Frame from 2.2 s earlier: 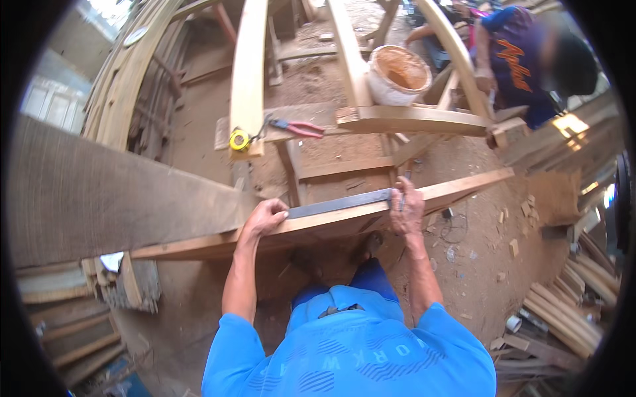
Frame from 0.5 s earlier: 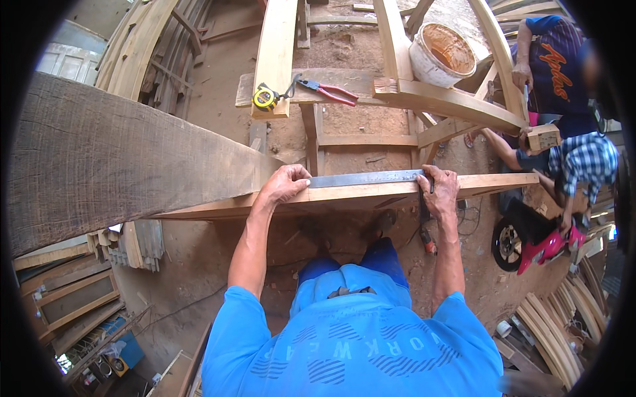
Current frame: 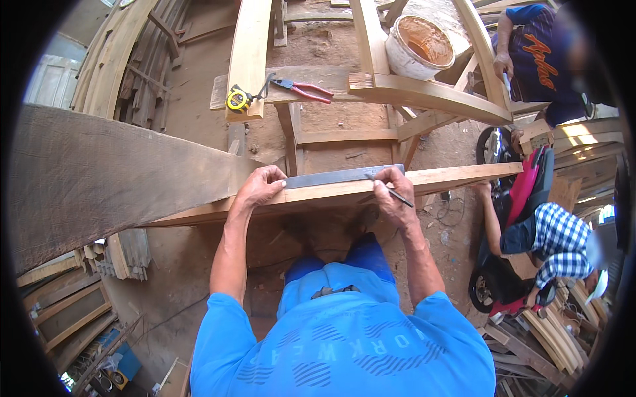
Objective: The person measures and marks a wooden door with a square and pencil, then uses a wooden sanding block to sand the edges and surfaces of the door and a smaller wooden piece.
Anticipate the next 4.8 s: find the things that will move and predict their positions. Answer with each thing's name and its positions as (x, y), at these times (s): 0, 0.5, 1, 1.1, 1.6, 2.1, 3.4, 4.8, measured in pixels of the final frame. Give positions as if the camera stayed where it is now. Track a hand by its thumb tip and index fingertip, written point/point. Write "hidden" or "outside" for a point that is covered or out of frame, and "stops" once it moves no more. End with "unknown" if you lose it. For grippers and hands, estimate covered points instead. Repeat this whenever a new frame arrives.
metal try square: (346, 176) (348, 177) (347, 176) (347, 176) (346, 175) (346, 175) (349, 174) (336, 158)
black pencil: (394, 194) (380, 194) (378, 193) (378, 193) (379, 191) (401, 194) (402, 187) (371, 210)
left hand: (283, 184)/(283, 182) (282, 184)/(282, 183) (283, 185)/(283, 183) (282, 185)/(282, 183) (283, 185)/(282, 183) (283, 184)/(283, 182) (282, 183)/(282, 180) (323, 209)/(341, 192)
right hand: (378, 182)/(378, 174) (362, 187)/(363, 183) (360, 187)/(362, 183) (360, 186)/(361, 182) (361, 186)/(361, 184) (377, 177)/(374, 170) (392, 176)/(406, 172) (359, 194)/(356, 196)

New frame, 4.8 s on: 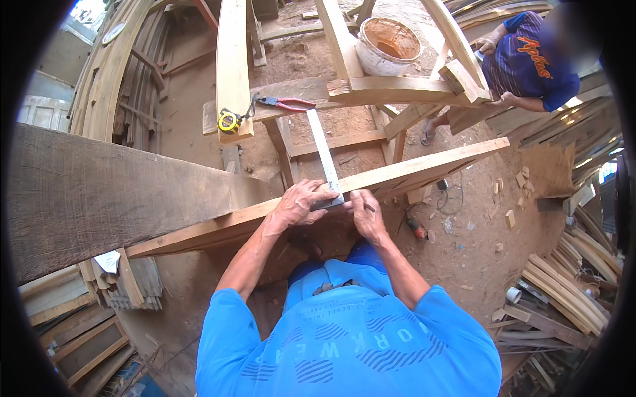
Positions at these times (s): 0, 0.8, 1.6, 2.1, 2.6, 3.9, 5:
metal try square: (326, 164) (332, 159) (330, 156) (328, 156) (318, 182) (440, 172) (386, 155)
black pencil: (367, 206) (382, 190) (360, 195) (358, 191) (343, 213) (466, 188) (433, 177)
left hand: (322, 213)/(336, 194) (333, 211)/(342, 192) (330, 211)/(341, 191) (327, 209)/(338, 189) (319, 226)/(330, 211) (353, 222)/(339, 206) (284, 216)/(278, 200)
right hand: (353, 193)/(351, 197) (370, 185)/(368, 180) (359, 194)/(356, 192) (350, 191)/(349, 186) (330, 216)/(320, 216) (457, 191)/(451, 191) (421, 174)/(412, 174)

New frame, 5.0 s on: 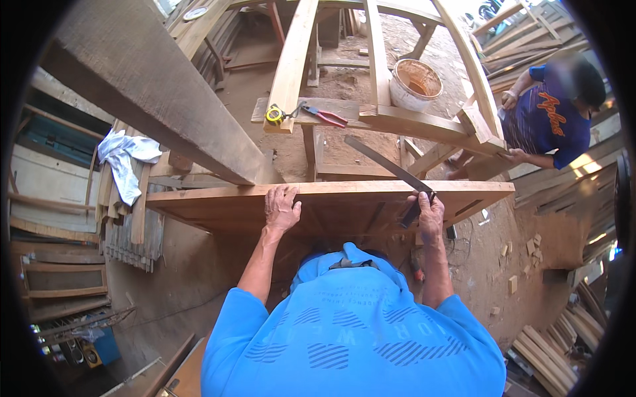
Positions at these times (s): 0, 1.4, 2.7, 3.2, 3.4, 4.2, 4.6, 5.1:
metal try square: (395, 170) (406, 161) (353, 183) stops
black pencil: (432, 198) (455, 188) (402, 183) stops
left hand: (297, 204)/(296, 189) (288, 182)/(291, 177) (301, 182)/(303, 179) stops
right hand: (421, 192)/(414, 191) (447, 180)/(438, 182) (395, 181)/(393, 194) stops

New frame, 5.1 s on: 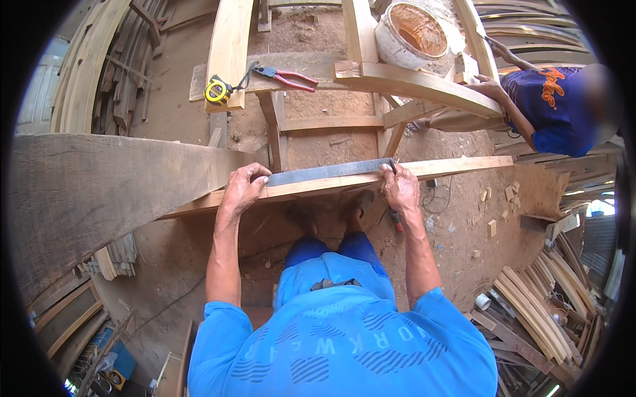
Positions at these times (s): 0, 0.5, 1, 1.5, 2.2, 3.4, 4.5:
metal try square: (333, 171) (329, 64) (244, 50) (317, 86) (482, 189) (406, 242) (375, 255)
black pencil: (393, 167) (343, 122) (288, 80) (374, 127) hidden hidden hidden
left hand: (265, 179)/(268, 175) (273, 169)/(269, 168) (273, 170)/(269, 171) (269, 167)/(263, 158) (355, 196)/(347, 173) (278, 196)/(256, 182) (328, 176)/(322, 166)
right hand: (384, 166)/(386, 174) (375, 107)/(367, 110) (277, 61)/(273, 71) (379, 96)/(366, 106) (498, 212)/(490, 211) (409, 246)/(409, 243) (368, 259)/(372, 264)

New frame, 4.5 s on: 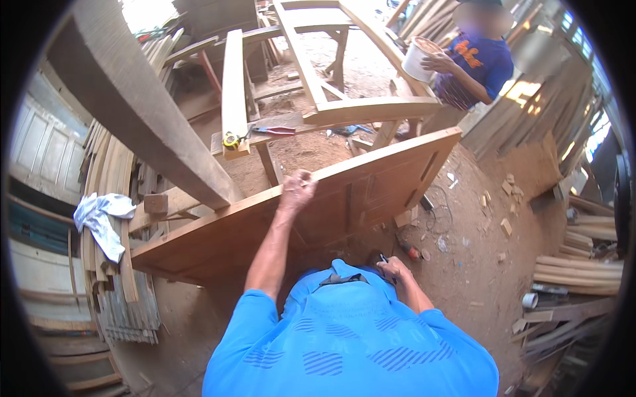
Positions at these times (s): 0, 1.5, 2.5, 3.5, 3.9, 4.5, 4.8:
metal try square: (384, 260) (365, 279) (398, 207) (387, 270) (392, 272) stops
left hand: (315, 182)/(310, 178) (272, 197)/(262, 187) (272, 205)/(263, 191) stops
right hand: (379, 264)/(385, 270) (361, 282)/(369, 281) (378, 224)/(381, 217) (362, 276)/(368, 277) stops

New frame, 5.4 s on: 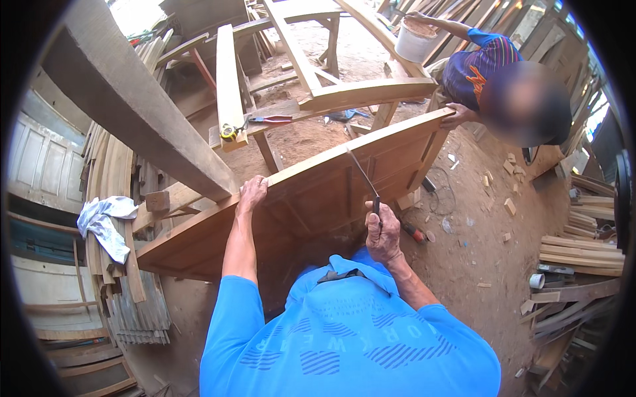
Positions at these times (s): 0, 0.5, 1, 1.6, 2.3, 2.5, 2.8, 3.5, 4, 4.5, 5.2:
metal try square: (366, 180) (349, 181) (342, 186) (352, 174) (355, 133) (335, 121) (299, 115) (232, 98) (280, 141) (274, 173) (279, 205)
black pencil: hidden hidden hidden hidden hidden hidden (317, 153) hidden hidden hidden (328, 213)
wooden sanding block: (157, 201) (157, 201) (157, 201) (157, 201) (157, 201) (157, 201) (157, 201) (157, 201) (157, 201) (159, 197) (202, 263)
left hand: (269, 182)/(263, 180) (269, 182)/(267, 183) (266, 182)/(264, 183) (270, 184)/(268, 186) (269, 188)/(268, 187) (266, 190)/(266, 190) (266, 190)/(269, 189) (277, 188)/(274, 187) (259, 199)/(259, 198) (170, 190)/(154, 207) (197, 273)/(202, 256)
right hand: (371, 215)/(370, 206) (366, 212)/(363, 208) (355, 213)/(356, 211) (369, 199)/(365, 202) (373, 154)/(369, 156) (355, 145)/(348, 140) (316, 155)/(308, 144) (240, 127)/(242, 123) (272, 190)/(277, 180) (286, 226)/(289, 217) (306, 246)/(307, 240)

